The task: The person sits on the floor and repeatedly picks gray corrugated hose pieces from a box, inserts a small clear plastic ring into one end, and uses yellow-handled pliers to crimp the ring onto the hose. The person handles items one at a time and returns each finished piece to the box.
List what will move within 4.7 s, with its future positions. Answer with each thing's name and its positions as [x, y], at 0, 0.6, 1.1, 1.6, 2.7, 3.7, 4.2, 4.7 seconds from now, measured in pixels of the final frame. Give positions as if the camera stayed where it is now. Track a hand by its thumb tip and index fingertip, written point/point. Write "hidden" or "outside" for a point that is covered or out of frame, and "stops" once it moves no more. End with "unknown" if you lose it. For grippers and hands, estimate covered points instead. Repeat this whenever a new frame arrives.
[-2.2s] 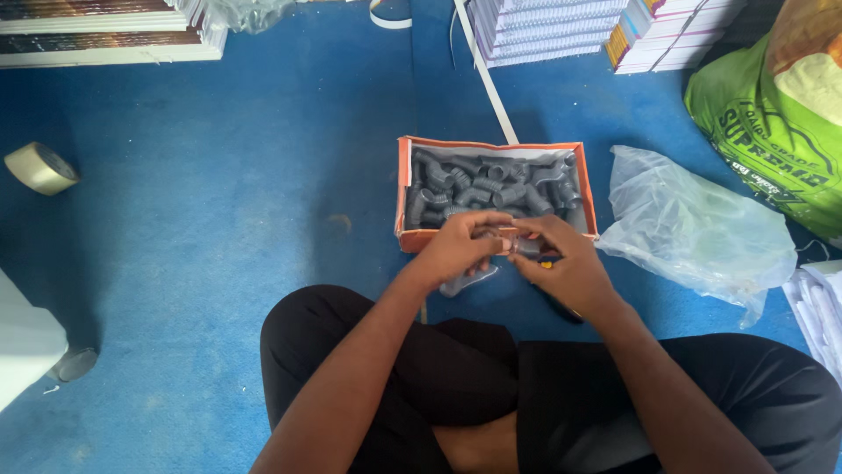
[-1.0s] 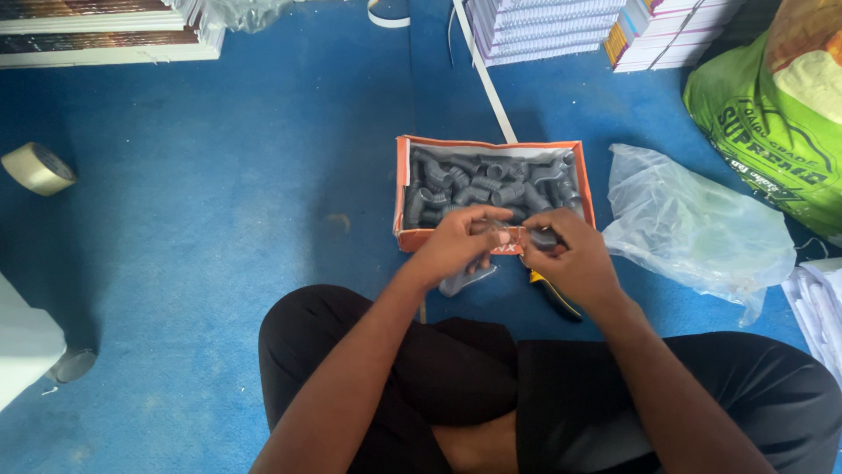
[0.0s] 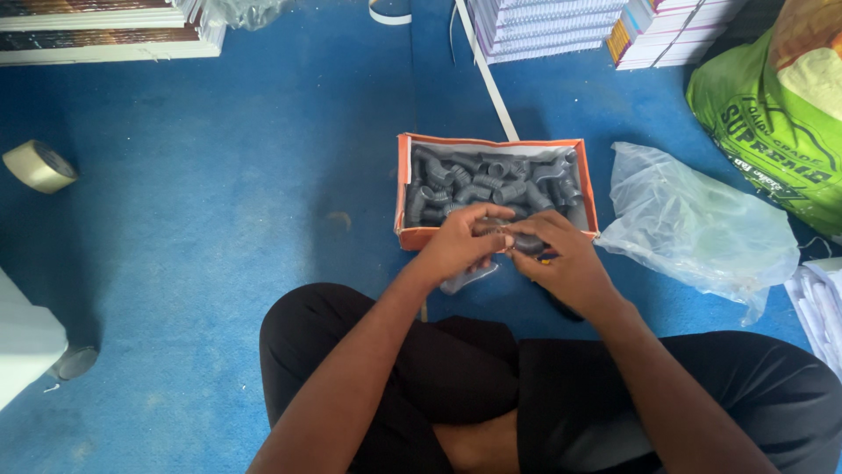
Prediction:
short gray corrugated hose piece: [529, 242] [543, 241] [544, 234] [533, 239] [552, 238] [537, 247] [550, 240] [550, 241]
left hand: [508, 242]/[514, 215] [511, 240]/[518, 232] [503, 231]/[505, 226] [512, 237]/[514, 231] stops
right hand: [512, 258]/[509, 229] [521, 248]/[524, 223] [524, 244]/[529, 217] [516, 255]/[514, 215] [531, 244]/[535, 218] [516, 256]/[513, 231] [526, 245]/[529, 224] [527, 245]/[529, 222]

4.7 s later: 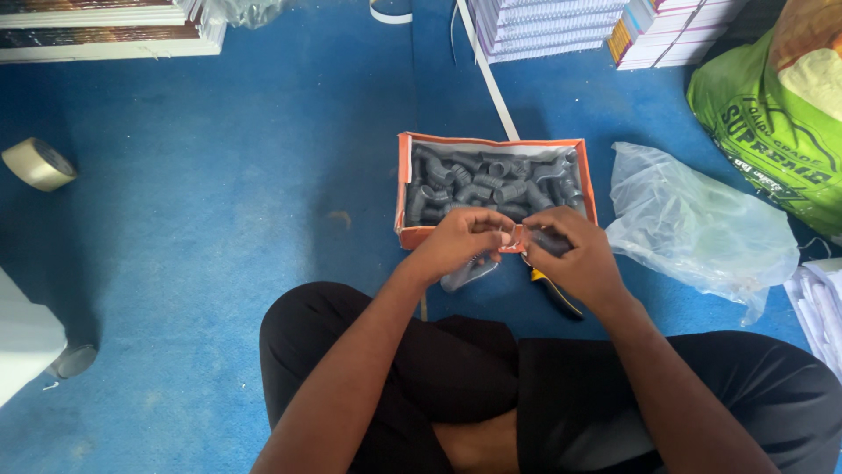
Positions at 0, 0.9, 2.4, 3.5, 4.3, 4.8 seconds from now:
right hand: [527, 245]/[529, 222] [516, 259]/[516, 232] [520, 256]/[510, 227] [524, 247]/[524, 227] [519, 256]/[517, 226] [518, 260]/[512, 231]

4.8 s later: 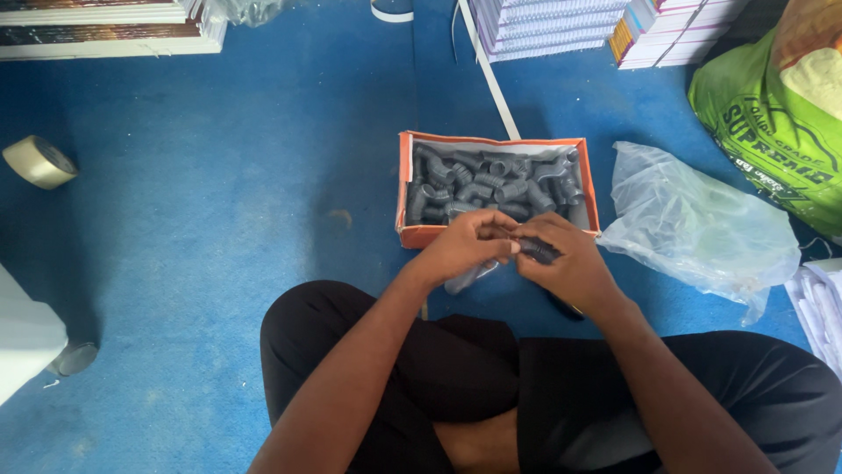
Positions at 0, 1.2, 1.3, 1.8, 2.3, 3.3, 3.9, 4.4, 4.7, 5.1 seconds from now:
long translucent gray corrugated hose: [457, 282] [455, 274] [455, 274] [454, 278] [454, 279] [462, 268] [458, 249] stops
short gray corrugated hose piece: [538, 249] [545, 237] [542, 240] [535, 249] [540, 247] [511, 224] [493, 191] [489, 178] [487, 170] [493, 175]
yellow and black handled pliers: [542, 276] [542, 276] [542, 276] [542, 276] [542, 276] [542, 276] [543, 269] [536, 265] [521, 254] [509, 242]
left hand: [516, 246]/[520, 231] [504, 237]/[511, 235] [506, 240]/[513, 234] [511, 247]/[515, 241] [516, 243]/[519, 238] [501, 226]/[505, 224] [476, 194]/[480, 190] [469, 191]/[472, 187] [463, 189]/[464, 186] [470, 194]/[472, 191]
right hand: [518, 259]/[513, 230] [524, 244]/[523, 224] [523, 251]/[520, 226] [513, 261]/[507, 229] [521, 255]/[517, 229] [539, 219]/[538, 203] [544, 295]/[560, 276] [538, 281]/[554, 271] [521, 266]/[527, 278] [520, 253]/[504, 266]

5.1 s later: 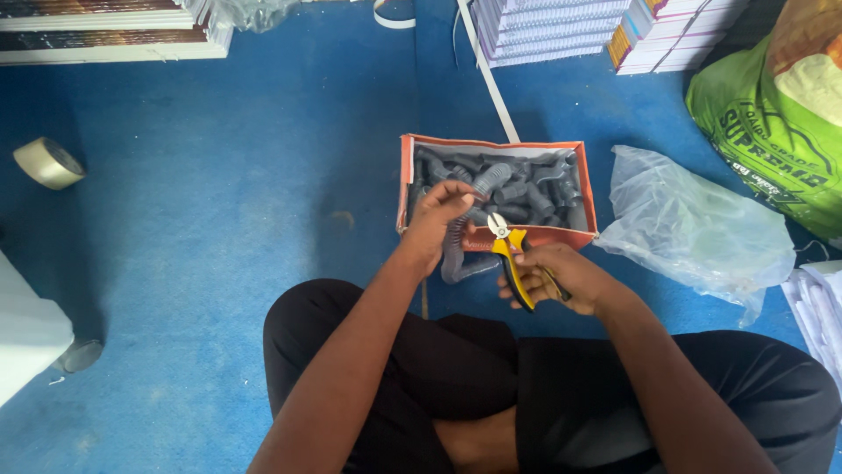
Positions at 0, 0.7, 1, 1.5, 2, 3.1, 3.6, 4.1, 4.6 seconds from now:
long translucent gray corrugated hose: [453, 253] [457, 256] [456, 257] [456, 255] [439, 253] [457, 249] [467, 259] [492, 249] [534, 216]
short gray corrugated hose piece: [493, 178] [504, 187] [504, 191] hidden hidden hidden hidden hidden hidden
yellow and black handled pliers: [509, 244] [511, 240] [509, 239] [508, 239] [514, 256] [530, 272] stops
left hand: [470, 196]/[473, 194] [478, 204]/[482, 201] [478, 200]/[483, 202] [476, 196]/[478, 197] [446, 181]/[452, 189] [448, 169]/[474, 188] [464, 180]/[493, 193] [495, 204]/[511, 216] [510, 253]/[508, 222]
right hand: [520, 255]/[504, 268] [521, 251]/[507, 270] [515, 251]/[504, 269] [512, 253]/[508, 266] [520, 276]/[524, 282] [538, 294]/[547, 278] [500, 265]/[494, 232] [528, 235]/[526, 228] [594, 192]/[583, 195]

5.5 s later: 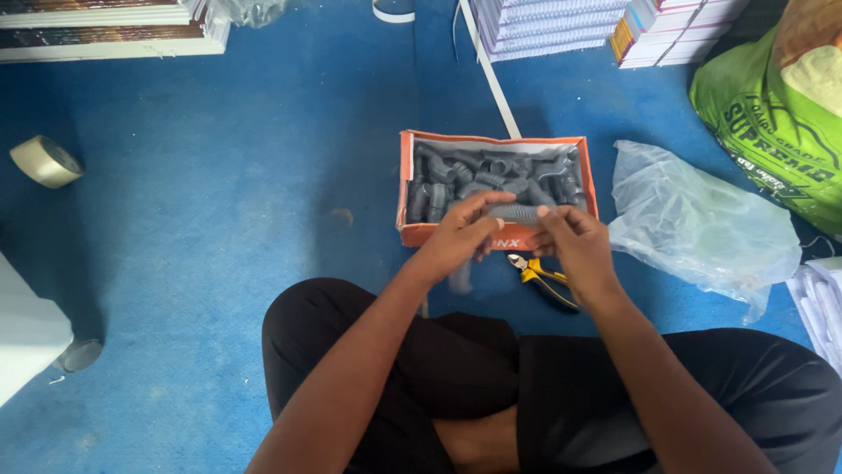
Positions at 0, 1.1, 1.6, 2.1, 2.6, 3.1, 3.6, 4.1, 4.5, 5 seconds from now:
long translucent gray corrugated hose: [492, 216] [457, 270] [457, 272] [450, 276] stops
left hand: [499, 222]/[514, 197] [513, 224]/[516, 220] [510, 221]/[514, 219] [509, 224]/[510, 229] [513, 229]/[510, 238] [518, 228]/[518, 239] [510, 220]/[515, 232] [514, 236]/[514, 241] [516, 235]/[518, 240] [511, 225]/[519, 231]
right hand: [544, 209]/[537, 220] [527, 231]/[520, 225] [546, 216]/[536, 216] [528, 231]/[521, 227] [517, 249]/[518, 212] [525, 239]/[526, 221] [532, 235]/[530, 213] [516, 255]/[513, 223] [520, 244]/[522, 222] [536, 234]/[533, 214]

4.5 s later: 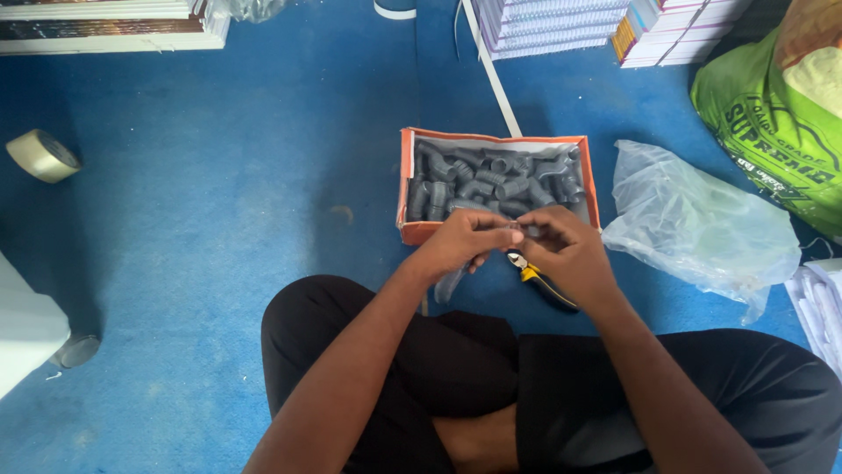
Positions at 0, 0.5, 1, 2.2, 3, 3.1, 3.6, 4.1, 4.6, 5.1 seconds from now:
right hand: [520, 243]/[522, 221] [536, 233]/[533, 213] [519, 252]/[513, 218] [527, 239]/[527, 217] [516, 253]/[515, 226] [516, 249]/[521, 227] [531, 241]/[533, 221] [517, 252]/[514, 219] [519, 257]/[513, 228] [523, 243]/[529, 221]

